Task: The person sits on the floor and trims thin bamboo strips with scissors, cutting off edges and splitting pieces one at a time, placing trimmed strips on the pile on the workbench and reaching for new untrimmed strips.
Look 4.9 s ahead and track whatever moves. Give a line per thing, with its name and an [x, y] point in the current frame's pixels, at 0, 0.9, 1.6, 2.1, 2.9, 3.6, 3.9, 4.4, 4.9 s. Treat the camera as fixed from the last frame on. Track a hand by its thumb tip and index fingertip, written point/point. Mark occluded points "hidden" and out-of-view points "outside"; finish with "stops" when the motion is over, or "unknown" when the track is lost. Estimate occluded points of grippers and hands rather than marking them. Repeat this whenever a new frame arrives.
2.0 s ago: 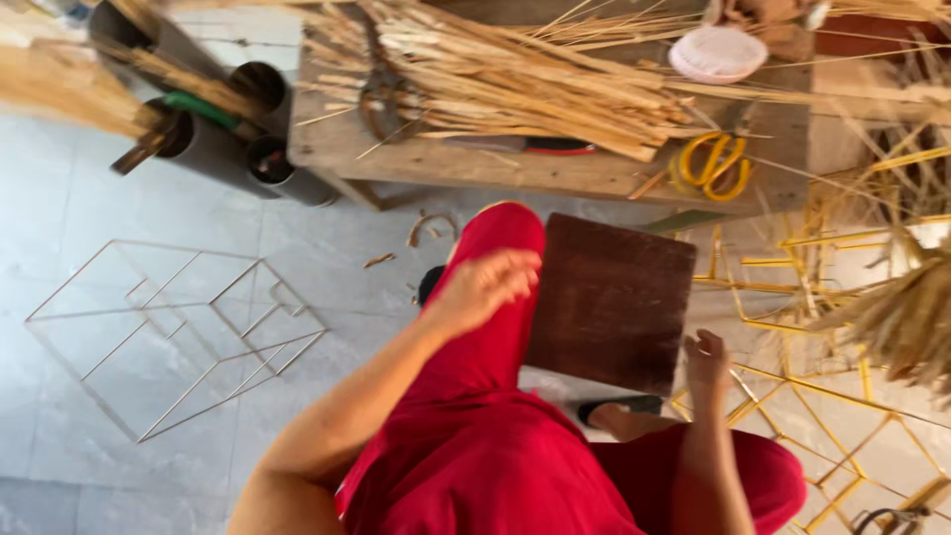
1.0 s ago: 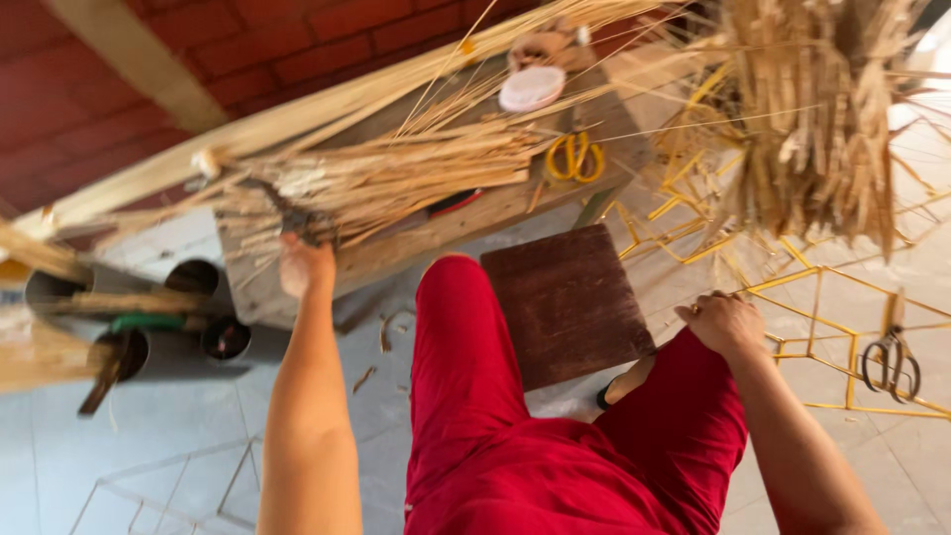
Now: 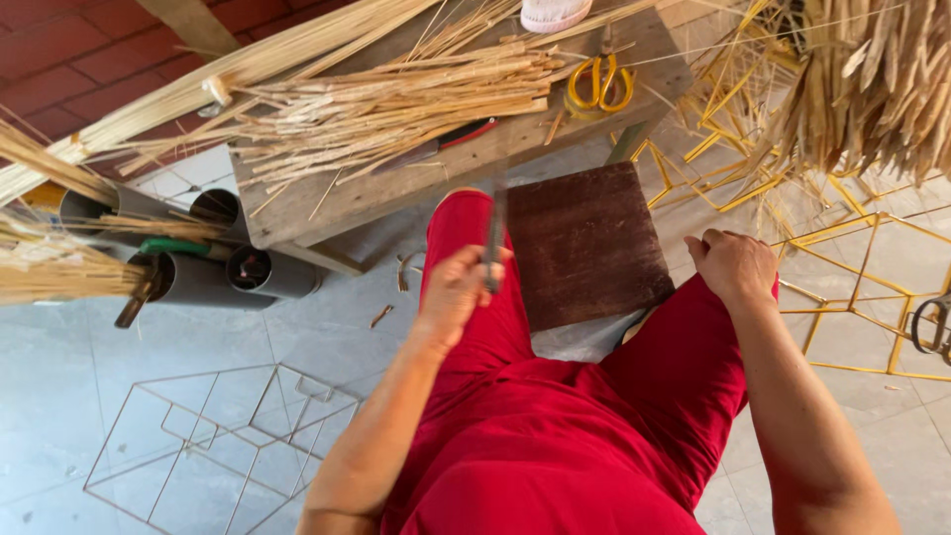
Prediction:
large dark metal scissors: [495, 238] [651, 242] [669, 224] [667, 220] [658, 226] [649, 237] [649, 240] [649, 243] [699, 307]
knife with red and black handle: [446, 141] [466, 140] [579, 137] [609, 56] [603, 74] stops
thin bamboo strip: hidden hidden hidden hidden hidden hidden [443, 91] [519, 126] [593, 344]
left hand: [497, 267]/[503, 259] [465, 149]/[462, 129] [593, 154]/[616, 142] [617, 115]/[630, 89] [439, 106]/[433, 88] [466, 93]/[465, 94] [469, 80]/[463, 78] [551, 188]/[566, 171] [586, 358]/[584, 340]
right hand: [687, 238]/[706, 245] [637, 250]/[640, 231] [655, 231]/[659, 214] [654, 234]/[656, 221] [648, 237]/[653, 224] [639, 248]/[648, 232] [638, 248]/[648, 231] [621, 262]/[646, 228] [632, 315]/[669, 285]

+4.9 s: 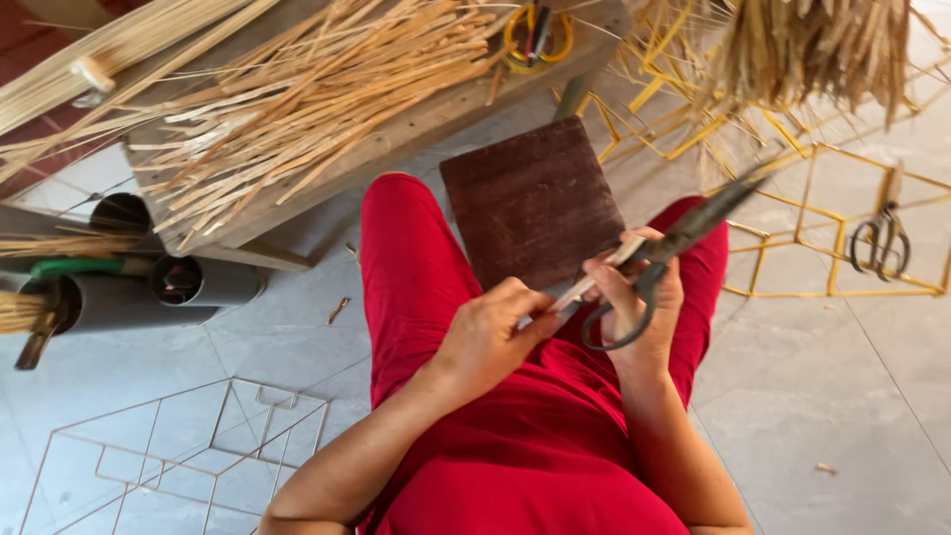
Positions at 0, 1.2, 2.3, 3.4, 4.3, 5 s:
large dark metal scissors: [666, 250] [558, 312] [574, 303] [566, 295] [547, 281] [636, 204]
thin bamboo strip: [562, 305] [536, 319] [523, 328] [527, 335] [363, 164] [457, 283]
thin bamboo strip: hidden hidden hidden hidden [402, 97] [508, 273]
left hand: [556, 321]/[552, 302] [540, 296]/[535, 301] [529, 271]/[532, 273] [527, 265]/[526, 271] [417, 112]/[408, 99] [492, 293]/[488, 277]
right hand: [598, 269]/[631, 233] [525, 359]/[554, 284] [555, 337]/[545, 286] [545, 318]/[540, 296] [535, 286]/[544, 261] [597, 238]/[621, 191]

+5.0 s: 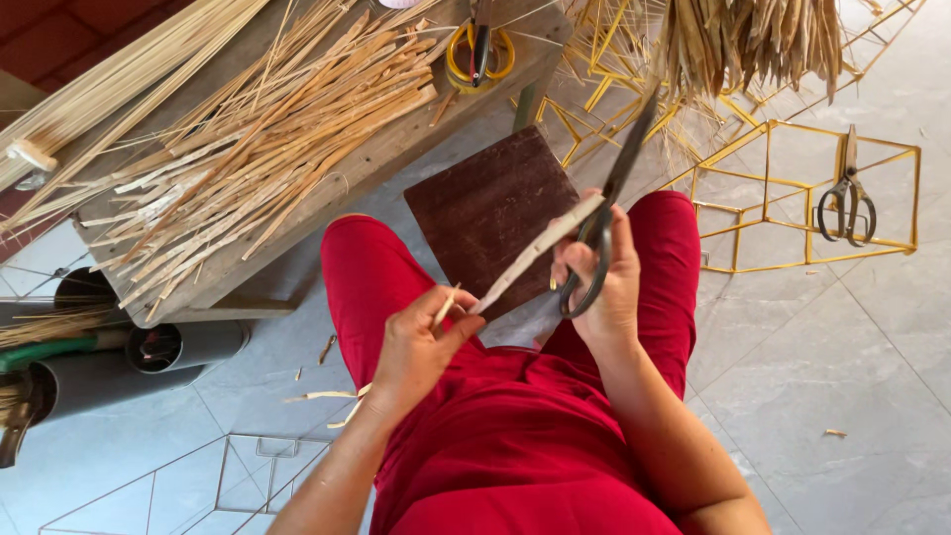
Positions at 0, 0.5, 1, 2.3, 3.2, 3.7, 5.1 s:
large dark metal scissors: [606, 211] [545, 273] [512, 326] [530, 305] [523, 327] [535, 309] [540, 284]
thin bamboo strip: [441, 315] [476, 311] [449, 287] [462, 295] [464, 289] [458, 279] [302, 84]
thin bamboo strip: [490, 297] [494, 353] [491, 341] [511, 363] [505, 354] [489, 345] [311, 76]
left hand: [478, 319]/[471, 304] [516, 309]/[508, 307] [476, 295]/[475, 298] [481, 314]/[502, 302] [488, 299]/[486, 304] [475, 290]/[480, 298] [331, 80]/[325, 83]
right hand: [572, 251]/[590, 200] [514, 300]/[532, 245] [491, 371]/[506, 291] [522, 352]/[502, 319] [512, 370]/[502, 310] [521, 338]/[512, 308] [526, 291]/[524, 282]

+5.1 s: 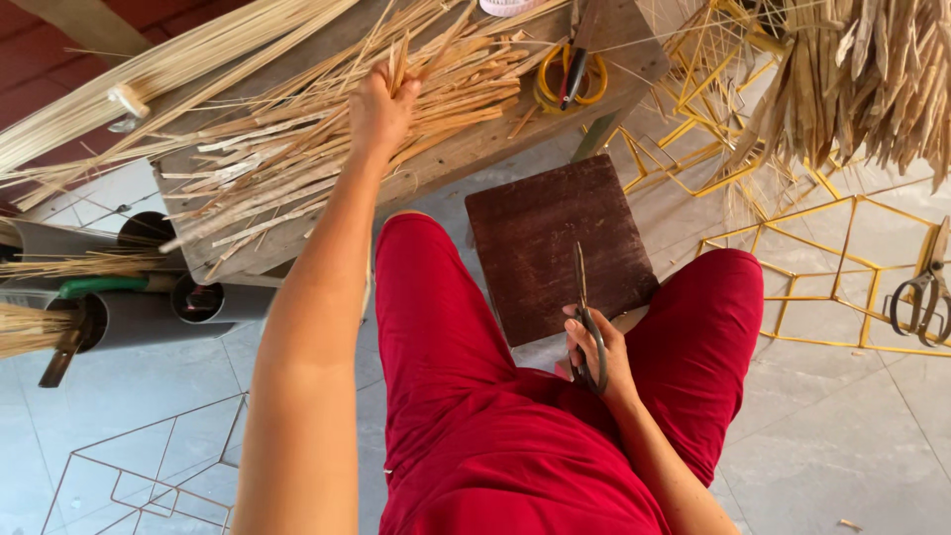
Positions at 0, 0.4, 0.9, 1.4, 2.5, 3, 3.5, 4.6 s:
large dark metal scissors: [584, 317] [644, 284] [661, 303] [594, 347] [578, 350] [596, 340] [588, 352] [583, 357]
thin bamboo strip: [391, 77] [424, 278] [446, 359] [501, 299] [508, 306] [502, 310] [481, 302] [512, 303]
thin bamboo strip: [401, 71] [421, 267] [444, 348] [520, 291] [525, 297] [519, 302] [499, 295] [528, 296]
thin bamboo strip: [371, 119] [461, 250] [462, 335] [538, 311] [555, 333] [545, 339] [544, 344] [563, 352]
left hand: [420, 79]/[413, 80] [541, 266]/[529, 252] [577, 335]/[577, 301] [551, 297]/[540, 299] [558, 313]/[549, 317] [546, 324]/[563, 317] [535, 324]/[532, 313] [562, 321]/[556, 315]
right hand: [569, 322]/[567, 311] [615, 307]/[634, 268] [608, 315]/[635, 280] [558, 381]/[589, 302] [546, 377]/[567, 309] [555, 369]/[563, 323] [563, 377]/[563, 322] [567, 393]/[555, 341]

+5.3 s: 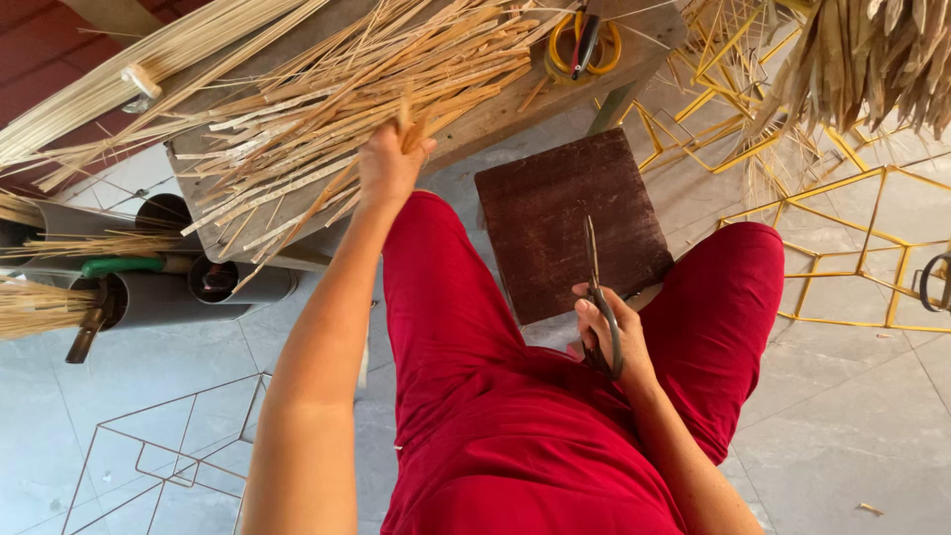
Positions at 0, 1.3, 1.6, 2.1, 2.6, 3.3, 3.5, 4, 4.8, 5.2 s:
large dark metal scissors: [597, 297] [709, 258] [630, 294] [585, 322] [585, 325] [613, 314] [614, 308] [597, 322] [594, 318] [629, 297]
thin bamboo strip: [404, 122] [483, 336] [517, 323] [508, 276] [517, 281] [518, 288] [518, 289] [504, 272] [515, 274] [314, 204]
thin bamboo strip: hidden [495, 347] [527, 340] [517, 255] [526, 264] [528, 265] [534, 268] [519, 253] [529, 251] hidden
thin bamboo strip: [416, 134] hidden hidden [525, 280] [533, 284] [535, 289] [532, 286] [523, 277] [535, 276] hidden
thin bamboo strip: hidden [544, 322] [569, 323] [562, 274] [568, 301] [570, 304] [574, 326] [561, 306] [570, 303] [361, 225]
left hand: [433, 135]/[408, 123] [503, 348]/[507, 322] [550, 341]/[547, 320] [554, 288]/[560, 279] [564, 296]/[566, 298] [567, 301]/[572, 301] [557, 308]/[588, 297] [557, 294]/[557, 285] [564, 289]/[561, 285] [350, 199]/[359, 203]
right hand: [579, 302]/[576, 293] [646, 276]/[684, 232] [576, 324]/[599, 274] [548, 372]/[583, 283] [549, 374]/[591, 285] [572, 346]/[588, 300] [579, 349]/[581, 305] [570, 355]/[576, 289] [573, 357]/[576, 301] [606, 323]/[618, 271]

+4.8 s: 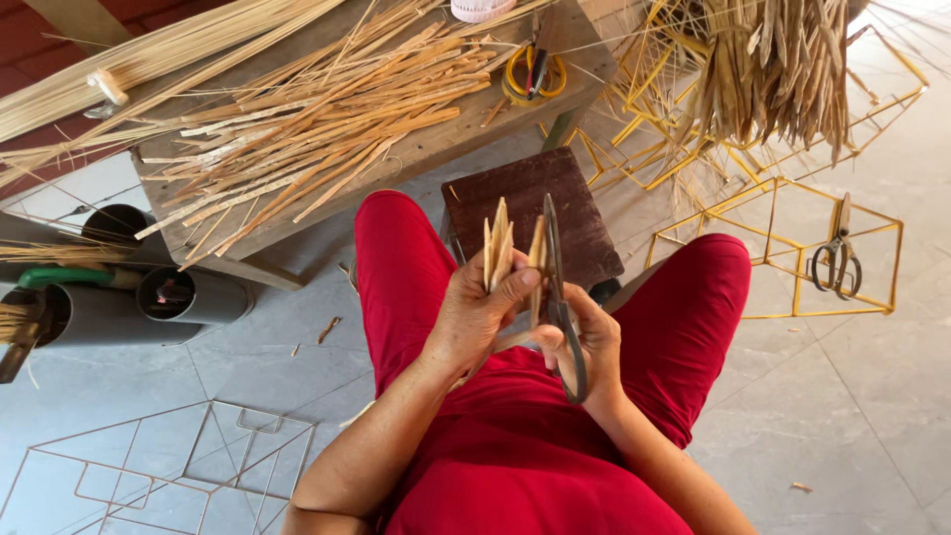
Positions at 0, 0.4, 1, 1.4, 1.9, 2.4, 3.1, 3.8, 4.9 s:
large dark metal scissors: [557, 297] [584, 282] [564, 287] [574, 275] [644, 228] [590, 306] [571, 308] [582, 300] [570, 311]
thin bamboo strip: [487, 259] [299, 199] [332, 201] [284, 180] [489, 307] [507, 255] [505, 258] [497, 266] [491, 256]
thin bamboo strip: [499, 238] hidden hidden hidden [502, 318] [515, 243] hidden hidden [498, 243]
thin bamboo strip: [505, 260] hidden hidden hidden [515, 317] [522, 264] hidden hidden [505, 262]
thin bamboo strip: [536, 282] [343, 221] hidden hidden hidden [532, 255] hidden hidden [510, 249]
thin bamboo strip: hidden hidden hidden [313, 152] [546, 304] [550, 282] [556, 287] [546, 298] [544, 302]
left hand: [531, 269]/[528, 267] [334, 194]/[341, 201] [395, 136]/[393, 128] [393, 93]/[378, 94] [532, 320]/[530, 297] [555, 266]/[549, 258] [554, 273]/[550, 273] [545, 282]/[542, 284] [538, 278]/[535, 267]
right hand: [542, 330]/[540, 286] [567, 305]/[573, 262] [559, 307]/[559, 272] [566, 293]/[563, 261] [589, 262]/[625, 203] [561, 343]/[595, 270] [545, 340]/[579, 278] [558, 330]/[572, 276] [555, 341]/[546, 289]

